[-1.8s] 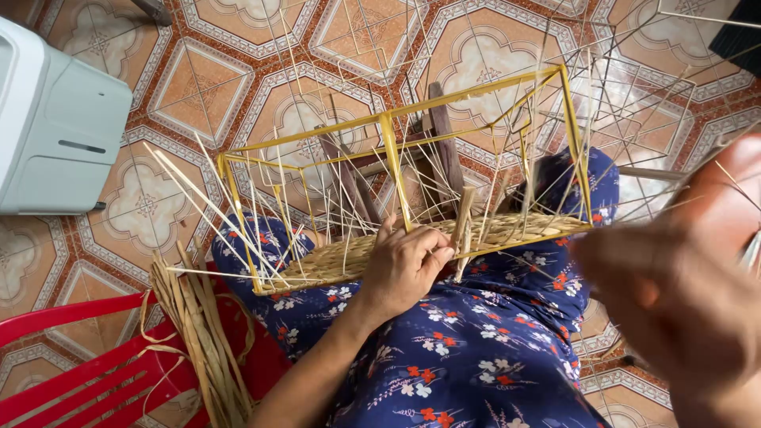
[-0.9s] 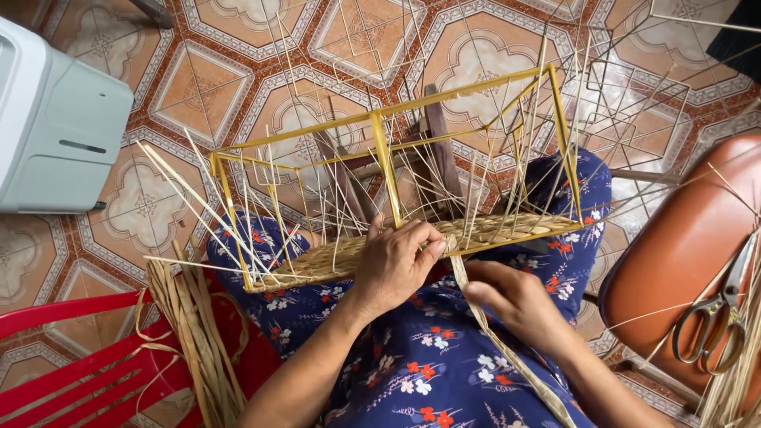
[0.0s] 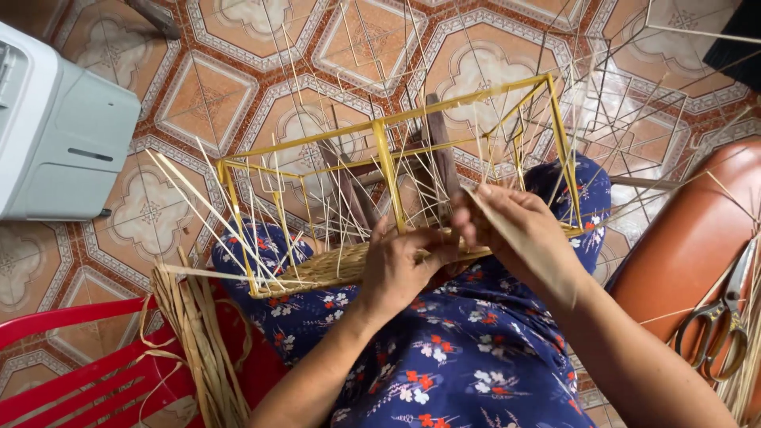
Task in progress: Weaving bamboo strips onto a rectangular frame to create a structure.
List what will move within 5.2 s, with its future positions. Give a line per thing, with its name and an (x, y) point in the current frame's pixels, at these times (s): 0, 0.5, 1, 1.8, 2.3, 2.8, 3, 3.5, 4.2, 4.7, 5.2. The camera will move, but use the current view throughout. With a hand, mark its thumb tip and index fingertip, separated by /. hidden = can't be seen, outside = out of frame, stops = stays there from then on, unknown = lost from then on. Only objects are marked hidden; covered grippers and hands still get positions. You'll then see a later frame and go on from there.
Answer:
flat tan weaving strip: (499, 226) (469, 170) (461, 202) (452, 239) (460, 231) (497, 346) (485, 285) (481, 219) (540, 182) (457, 211) (461, 217)
left hand: (456, 253)/(449, 245) (457, 258)/(439, 224) (458, 268)/(436, 235) (458, 264)/(449, 250) (462, 256)/(449, 258) (463, 257)/(449, 256) (460, 256)/(446, 252) (464, 268)/(460, 253) (461, 253)/(446, 255) (462, 246)/(456, 247) (472, 271)/(467, 251)
right hand: (485, 189)/(461, 203) (466, 165)/(451, 149) (464, 177)/(464, 190) (457, 232)/(457, 227) (470, 273)/(461, 285) (495, 320)/(474, 290) (505, 307)/(500, 300) (497, 273)/(487, 255) (471, 259)/(449, 238) (463, 198)/(435, 180) (467, 196)/(460, 182)

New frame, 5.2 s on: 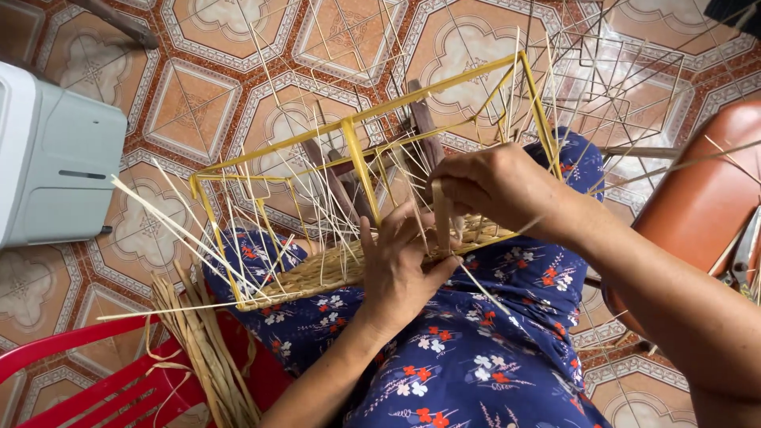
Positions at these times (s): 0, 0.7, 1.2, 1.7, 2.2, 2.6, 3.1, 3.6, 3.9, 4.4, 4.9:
yellow rectangular basket frame: (371, 188) (371, 186) (372, 191) (368, 194) (366, 196) (368, 204) (377, 215) (377, 215) (379, 217) (370, 205) (375, 203)
flat tan weaving strip: (441, 212) (457, 249) (459, 213) (502, 332) (529, 333) (558, 323) (571, 324) (569, 341) (565, 321) (468, 152) (453, 164)
thin bamboo stick: (485, 292) (485, 292) (485, 292) (449, 273) (428, 262) (416, 256) (351, 300) (478, 330) (524, 341) stops
left hand: (459, 264)/(452, 244) (448, 258)/(440, 229) (446, 250)/(437, 255) (444, 250)/(436, 254) (446, 260)/(447, 251) (424, 249)/(433, 249) (334, 316)/(341, 307) (458, 360)/(465, 323) (476, 271)/(460, 238) (460, 239)/(448, 244) (454, 230)/(448, 231)
right hand: (445, 189)/(437, 175) (461, 232)/(453, 225) (474, 283)/(480, 273) (500, 302)/(477, 271) (508, 337)/(496, 305) (522, 319)/(502, 295) (536, 317)/(513, 301) (525, 335)/(506, 307) (519, 312)/(503, 294) (513, 238)/(508, 212) (480, 223)/(442, 213)

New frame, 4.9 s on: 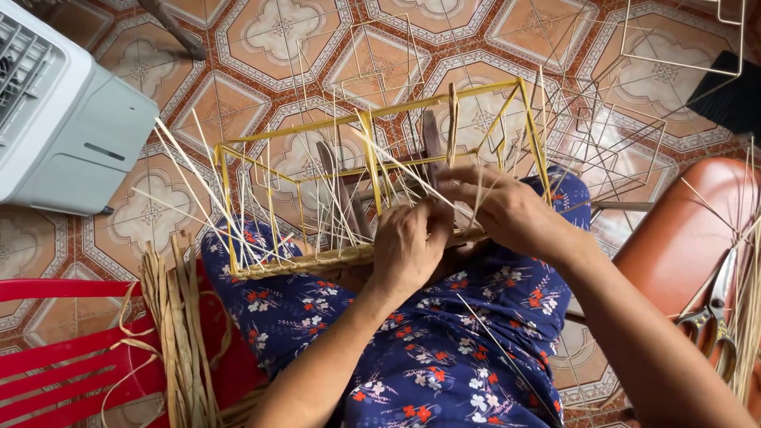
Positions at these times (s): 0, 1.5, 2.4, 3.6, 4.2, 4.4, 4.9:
yellow rectangular basket frame: (378, 182) (378, 179) (376, 179) (377, 177) (378, 180) (378, 185) (375, 204)
flat tan weaving strip: (452, 149) (455, 208) (455, 220) (446, 173) (472, 152) (471, 179) (467, 217)
left hand: (446, 217)/(440, 218) (451, 245)/(442, 221) (455, 231)/(441, 235) (460, 232)/(452, 225) (460, 221)/(452, 224) (459, 226)/(454, 231) (480, 255)/(457, 250)
right hand: (469, 208)/(436, 191) (459, 182)/(466, 187) (467, 261)/(462, 246) (508, 240)/(503, 196) (486, 213)/(471, 197) (470, 213)/(455, 183) (471, 205)/(465, 202)

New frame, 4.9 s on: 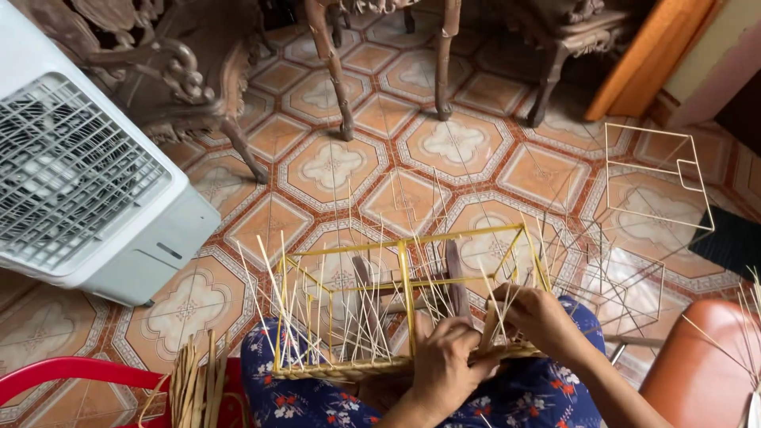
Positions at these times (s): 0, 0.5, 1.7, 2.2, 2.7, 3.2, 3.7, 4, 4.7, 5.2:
yellow rectangular basket frame: (408, 302) (406, 296) (409, 285) (407, 286) (411, 285) (415, 283) (404, 281) (409, 281) stops
flat tan weaving strip: (491, 321) (491, 317) (500, 334) (526, 387) (568, 405) (535, 403) (486, 270) (504, 280) (501, 313) (500, 342)
left hand: (505, 360)/(483, 353) (494, 354)/(480, 342) (486, 338)/(477, 339) (488, 337)/(475, 340) (492, 341)/(489, 321) (497, 354)/(493, 341) (488, 327)/(478, 323) (498, 320)/(494, 327) (501, 350)/(485, 320) (499, 343)/(487, 328)
right hand: (494, 311)/(489, 307) (500, 298)/(494, 293) (527, 359)/(516, 338) (553, 425)/(552, 414) (532, 380)/(523, 361) (517, 396)/(507, 369) (513, 350)/(516, 355) (509, 325)/(491, 296) (505, 297)/(498, 286) (511, 334)/(503, 332)

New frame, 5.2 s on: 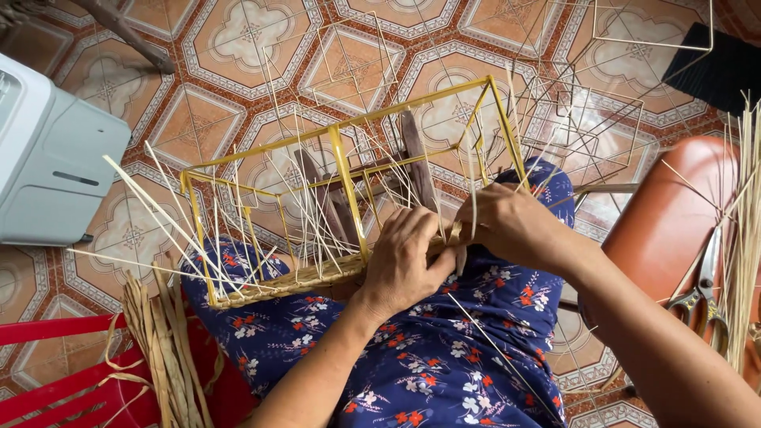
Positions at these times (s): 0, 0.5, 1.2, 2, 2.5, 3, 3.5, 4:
flat tan weaving strip: (459, 244) (456, 236) (460, 211) (466, 218) (466, 219) (472, 232) (473, 237) (507, 265)
left hand: (456, 247)/(443, 234) (457, 242)/(441, 240) (466, 244)/(452, 240) (457, 252)/(452, 235) (476, 244)/(463, 225) (467, 250)/(453, 213) (463, 233)/(451, 237) (470, 243)/(472, 225)
right hand: (471, 233)/(462, 233) (460, 259)/(456, 277) (506, 263)/(490, 274) (479, 209)/(463, 192) (480, 206)/(468, 195) (474, 211)/(475, 201) (493, 264)/(484, 251) (538, 288)/(539, 282)

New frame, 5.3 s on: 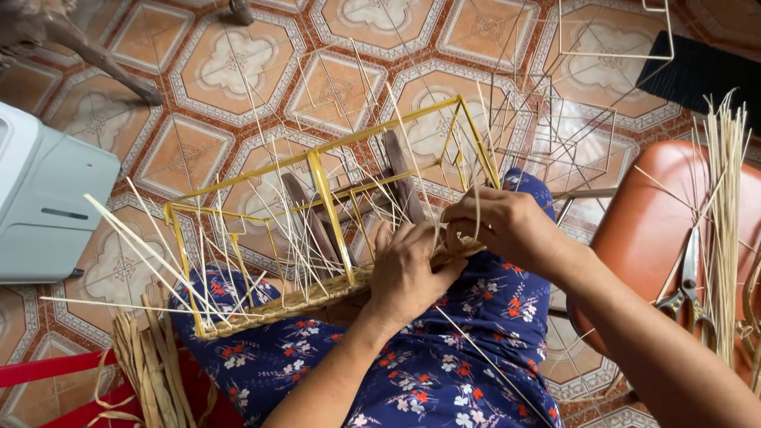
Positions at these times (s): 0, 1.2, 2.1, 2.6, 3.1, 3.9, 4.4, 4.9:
flat tan weaving strip: (458, 238) (454, 264) (477, 223) (486, 231) (493, 239) (484, 255) (477, 257) (461, 235)
left hand: (464, 262)/(448, 236) (458, 253)/(446, 254) (462, 243)/(460, 243) (480, 253)/(459, 242) (480, 256)/(454, 234) (464, 242)/(455, 237) (473, 256)/(472, 246) (464, 235)/(456, 243)
right hand: (463, 232)/(447, 215) (463, 272)/(454, 282) (497, 236)/(481, 216) (479, 233)/(468, 219) (478, 235)/(483, 226) (492, 265)/(489, 274) (485, 265)/(482, 289) (583, 255)/(568, 250)

